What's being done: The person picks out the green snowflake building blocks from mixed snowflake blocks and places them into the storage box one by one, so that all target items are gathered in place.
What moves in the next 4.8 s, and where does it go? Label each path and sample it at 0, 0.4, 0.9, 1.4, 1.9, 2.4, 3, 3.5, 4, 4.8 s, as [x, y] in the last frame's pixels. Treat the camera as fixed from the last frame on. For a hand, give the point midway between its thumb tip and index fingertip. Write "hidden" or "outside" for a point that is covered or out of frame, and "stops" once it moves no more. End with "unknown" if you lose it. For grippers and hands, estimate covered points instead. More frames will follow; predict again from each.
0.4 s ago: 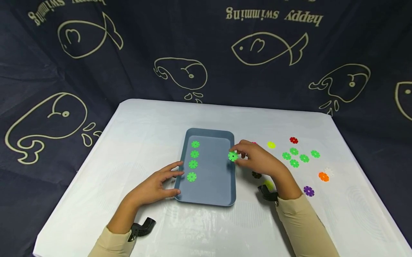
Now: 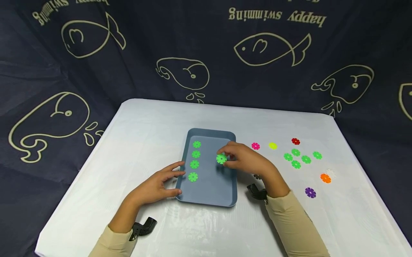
green snowflake block: [221, 158] [213, 160] [201, 164] [194, 175] [192, 186] [192, 188] stops
right hand: [221, 160] [212, 161] [200, 165] [194, 178] [191, 190] [192, 192] [191, 192] [199, 175] [230, 156] [287, 153]

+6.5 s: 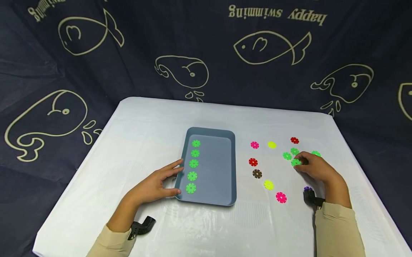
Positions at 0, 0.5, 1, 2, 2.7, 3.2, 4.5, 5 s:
green snowflake block: [296, 162] [297, 163] [295, 163] [275, 146] [243, 135] [229, 131] [206, 136] [205, 142]
right hand: [296, 165] [296, 165] [296, 165] [276, 148] [243, 137] [229, 133] [206, 138] [205, 143]

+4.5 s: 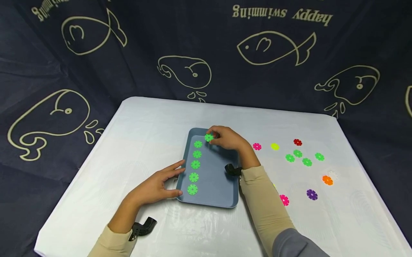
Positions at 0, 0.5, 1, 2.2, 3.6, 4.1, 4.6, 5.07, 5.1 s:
right hand: [208, 139] [207, 144] [207, 145] [205, 142] [275, 149] [291, 156] [292, 160] stops

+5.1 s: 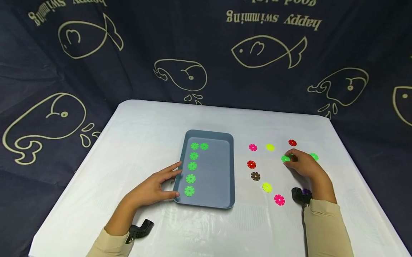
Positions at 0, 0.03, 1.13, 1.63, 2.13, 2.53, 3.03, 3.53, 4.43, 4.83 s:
green snowflake block: [286, 158] [286, 159] [283, 155] [276, 153] [269, 152] [258, 147] [241, 141] [222, 141] [208, 143] [205, 148]
right hand: [287, 161] [287, 161] [283, 157] [278, 155] [270, 154] [260, 150] [242, 143] [222, 143] [207, 145] [205, 151]

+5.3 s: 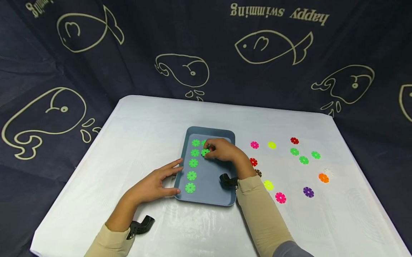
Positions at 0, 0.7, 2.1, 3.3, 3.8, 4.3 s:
right hand: [205, 154] [205, 154] [234, 142] [295, 152] stops

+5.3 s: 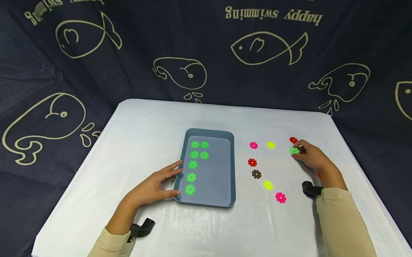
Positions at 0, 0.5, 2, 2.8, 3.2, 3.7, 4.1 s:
green snowflake block: [294, 151] [294, 151] [285, 144] [262, 136] [247, 136] [233, 137] [222, 140]
right hand: [294, 152] [294, 153] [285, 146] [261, 138] [247, 137] [233, 139] [221, 142]

